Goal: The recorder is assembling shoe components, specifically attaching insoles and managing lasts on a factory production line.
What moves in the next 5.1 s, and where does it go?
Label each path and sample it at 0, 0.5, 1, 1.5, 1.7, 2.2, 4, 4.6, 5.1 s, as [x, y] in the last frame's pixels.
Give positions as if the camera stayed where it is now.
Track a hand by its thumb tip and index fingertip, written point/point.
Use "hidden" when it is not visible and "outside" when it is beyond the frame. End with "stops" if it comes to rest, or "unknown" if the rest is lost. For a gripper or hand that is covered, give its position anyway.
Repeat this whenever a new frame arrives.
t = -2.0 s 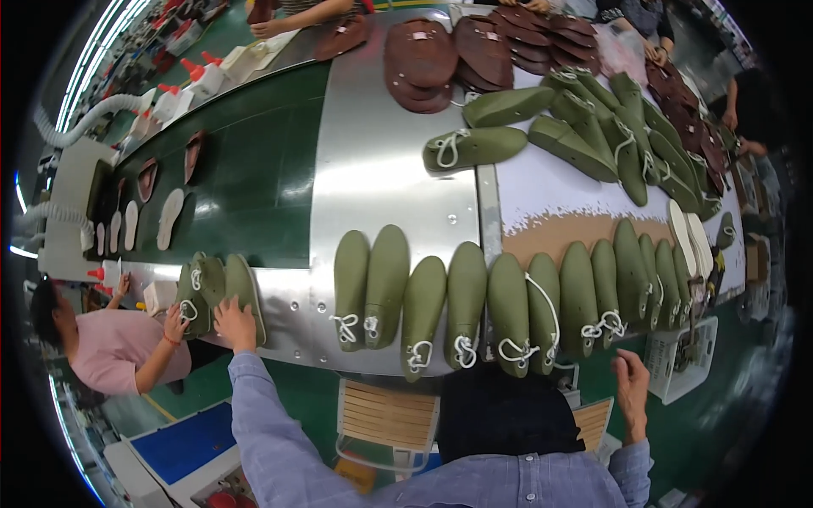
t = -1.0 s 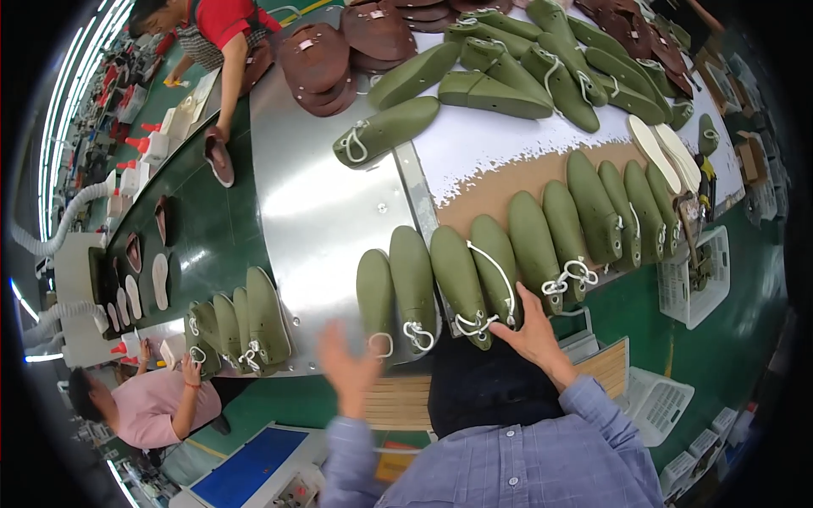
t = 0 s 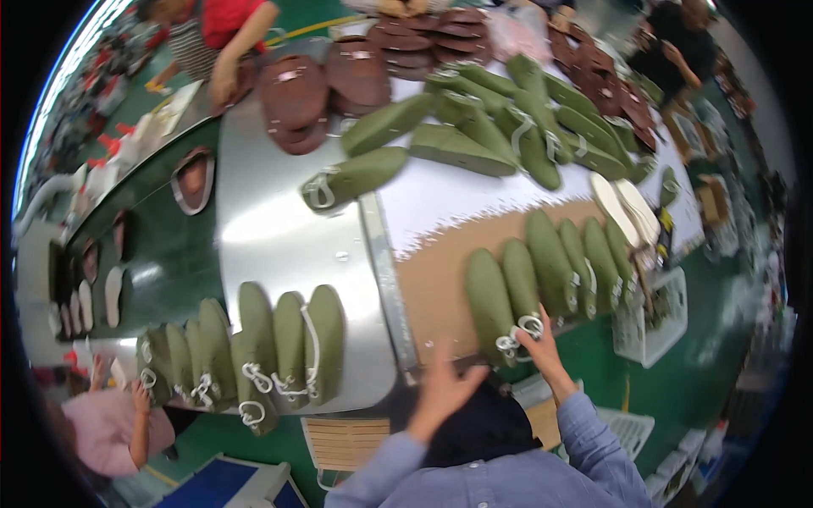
green shoe last: [489, 305] [459, 303] [220, 261] [240, 217] [204, 229] [212, 237] stops
green shoe last: [522, 290] [493, 292] [390, 284] [265, 205] [233, 238] [236, 230] stops
green shoe last: [577, 264] [577, 264] [577, 264] [577, 264] [577, 264] [565, 259] [401, 331] stops
green shoe last: [601, 264] [601, 264] [601, 264] [601, 264] [601, 264] [601, 264] [493, 289] [352, 298] [268, 235]
green shoe last: [621, 260] [621, 260] [621, 260] [621, 260] [621, 260] [621, 260] [534, 269] [414, 273] [298, 228]
left hand: [469, 373]/[437, 340] [465, 348]/[438, 318] [235, 294]/[229, 278] [253, 255]/[224, 235] [218, 273]/[204, 248] [458, 304]/[440, 272] [518, 314]/[471, 306] [355, 332]/[352, 319] [280, 275]/[257, 259]
right hand: [516, 333]/[536, 304] [482, 347]/[501, 303] [410, 320]/[406, 270] [252, 251]/[269, 221] [284, 283]/[284, 271] [562, 301]/[576, 264] [540, 316]/[535, 274] [443, 282]/[421, 271] [314, 283]/[317, 246]

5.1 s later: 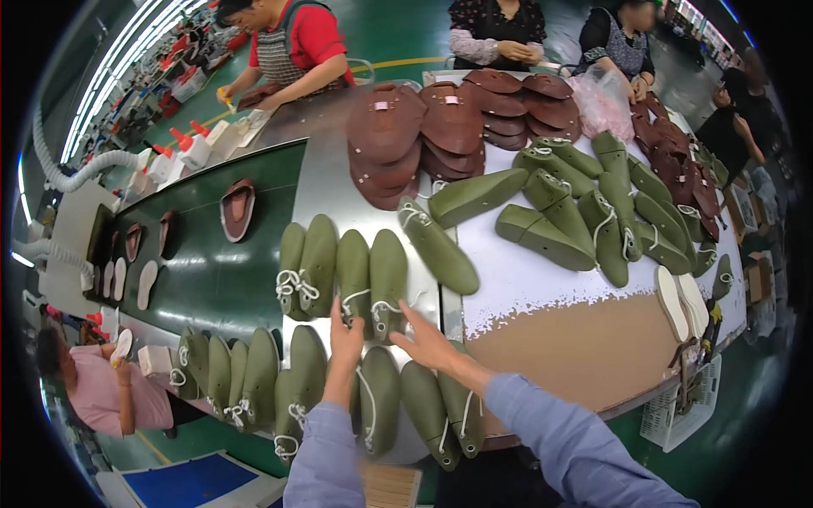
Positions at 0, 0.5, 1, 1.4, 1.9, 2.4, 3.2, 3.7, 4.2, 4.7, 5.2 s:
green shoe last: [438, 248] [440, 255] [561, 309] [557, 308] [568, 339] [577, 345] [617, 357] stops
green shoe last: [476, 197] [476, 197] [476, 197] [505, 210] [550, 271] [558, 270] [558, 270] [558, 270] [558, 270] [562, 263] [561, 338]
white insole: hidden hidden [696, 303] [696, 303] [696, 303] [696, 303] [696, 303] [696, 303] [695, 303] [709, 355] [662, 356]
left hand: [358, 321]/[337, 297] [430, 217]/[401, 197] [514, 257]/[490, 237] [516, 216]/[484, 194] [551, 297]/[519, 266] [546, 386]/[531, 365] outside/[465, 505] outside/[444, 506] [534, 465]/[523, 452] [566, 300]/[531, 285] [561, 325]/[542, 322]
right hand: [393, 339]/[403, 302] [578, 348]/[587, 330] [576, 351]/[596, 333] [569, 343]/[593, 328] [572, 346]/[586, 328] [676, 399]/[675, 394] [676, 325]/[678, 313] [684, 320]/[688, 307] [680, 329]/[689, 311] [683, 392]/[685, 382] [652, 405]/[646, 384]

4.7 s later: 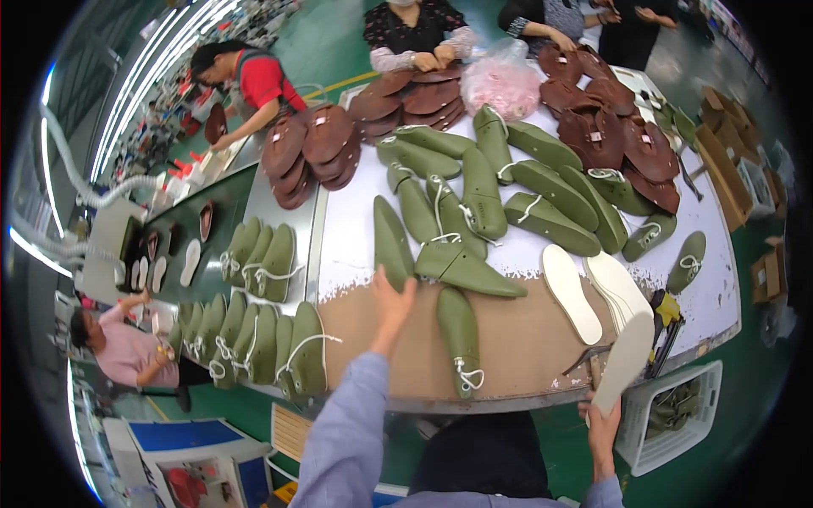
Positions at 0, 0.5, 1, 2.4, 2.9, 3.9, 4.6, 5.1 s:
green shoe last: [394, 244] [392, 314] [304, 465] [338, 472] [344, 465] [348, 466] stops
white insole: [624, 362] [479, 347] [304, 444] [335, 472] [342, 464] [347, 464] stops
yellow and black staple gun: [664, 325] [664, 325] [664, 325] [664, 325] [651, 328] [516, 458] [400, 480] [380, 473]
left hand: [411, 280]/[378, 266] [396, 301]/[396, 301] [287, 466]/[294, 423] [367, 462]/[340, 438] [371, 460]/[350, 437] [386, 457]/[362, 436] stops
right hand: [592, 406]/[599, 393] [492, 408]/[494, 382] [378, 463]/[360, 430] [371, 450]/[353, 438] [636, 359]/[643, 356] [520, 472]/[523, 465] [415, 498]/[424, 459] [391, 490]/[407, 458]

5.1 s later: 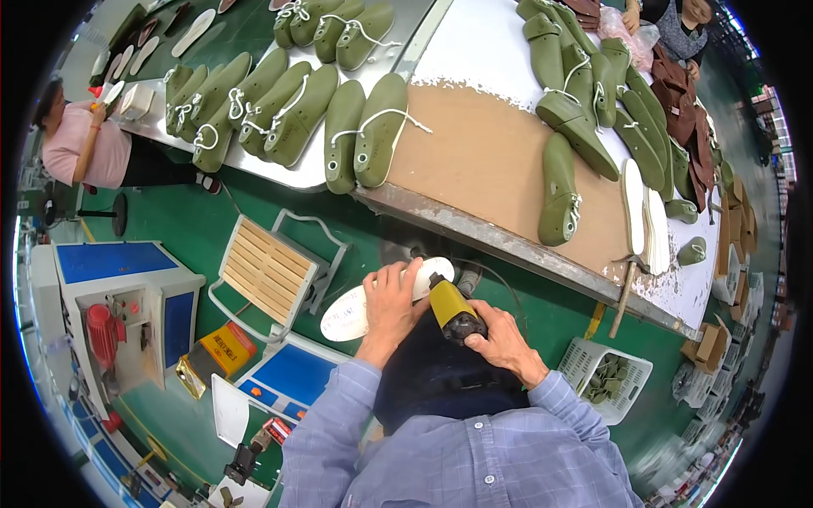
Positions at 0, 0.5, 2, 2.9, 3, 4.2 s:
green shoe last: [558, 189] [558, 189] [558, 189] [558, 189] [558, 189] [519, 204]
green shoe last: [385, 301] [395, 299] [465, 74] [460, 64] [458, 63] [408, 50]
white insole: [385, 298] [392, 293] [452, 73] [454, 69] [453, 68] hidden
white insole: [657, 231] [657, 231] [657, 231] [644, 244] [645, 244] [670, 227]
yellow and black staple gun: [453, 311] [386, 346] [599, 239] stops
left hand: [426, 296]/[417, 260] [372, 331]/[351, 295] [431, 135]/[420, 115] [488, 107]/[483, 64] [489, 108]/[481, 65] [516, 237]/[508, 214]
right hand: [461, 340]/[465, 302] [407, 367]/[409, 325] [627, 235]/[639, 231] [646, 283]/[653, 280] [648, 284]/[654, 282] [541, 248]/[550, 230]

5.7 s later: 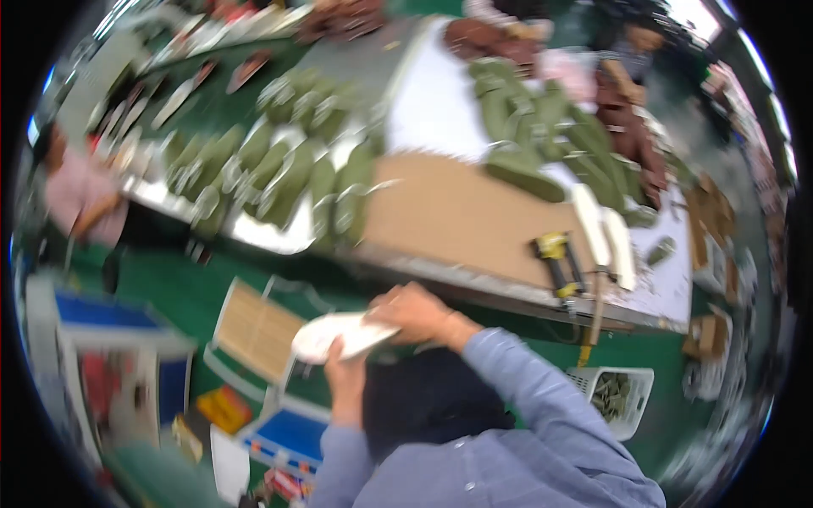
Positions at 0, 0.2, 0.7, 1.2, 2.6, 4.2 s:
white insole: [344, 337] [344, 351] [393, 330] [365, 337] [364, 339] [385, 334]
yellow and black staple gun: [558, 262] [558, 262] [558, 262] [553, 258] [440, 343] [357, 382]
left hand: [337, 340]/[343, 325] [328, 353]/[332, 340] [346, 318]/[301, 288] [386, 346]/[375, 310] [394, 345]/[383, 313] [345, 352]/[324, 351]
right hand: [391, 336]/[371, 322] [375, 346]/[351, 325] [374, 348]/[349, 315] [524, 284]/[537, 273] [440, 380]/[440, 339] [394, 401]/[391, 367]

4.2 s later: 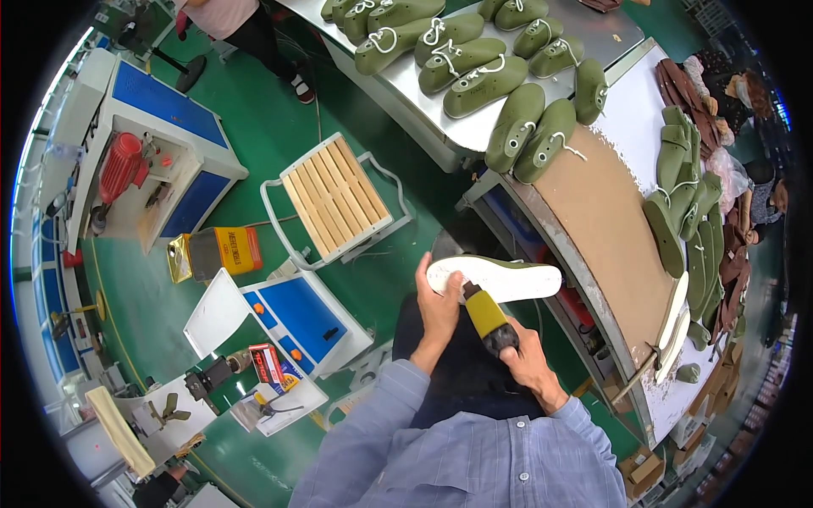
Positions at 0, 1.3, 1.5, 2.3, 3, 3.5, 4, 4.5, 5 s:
green shoe last: [495, 265] [497, 267] [494, 267] [490, 267] [638, 193] [592, 91] stops
green shoe last: [663, 232] [663, 232] [663, 232] [663, 232] [663, 232] [654, 232] [635, 242] [625, 259] [625, 259]
green shoe last: [669, 162] [669, 162] [669, 162] [669, 162] [669, 162] [669, 162] [669, 162] [665, 163] [635, 173]
green shoe last: [680, 200] [680, 200] [680, 200] [680, 200] [680, 200] [680, 200] [680, 200] [665, 207] [657, 203]
white insole: [494, 279] [496, 280] [491, 282] [482, 284] [613, 189] hidden hidden hidden hidden
yellow and black staple gun: [489, 319] [479, 327] [474, 329] [624, 303] [640, 305] stops
left hand: [458, 273]/[428, 256] [457, 274]/[433, 260] [452, 275]/[429, 263] [421, 272]/[424, 266] [532, 288]/[521, 253] [506, 294]/[495, 265] [591, 263]/[596, 217] [584, 297]/[583, 268] [513, 302]/[500, 274]
right hand: [496, 355]/[494, 316] [482, 364]/[491, 312] [475, 365]/[487, 312] [611, 313]/[630, 304] [631, 223]/[629, 208] [635, 234]/[656, 231] [657, 247]/[657, 245] [668, 159]/[681, 161] [653, 141]/[647, 151]

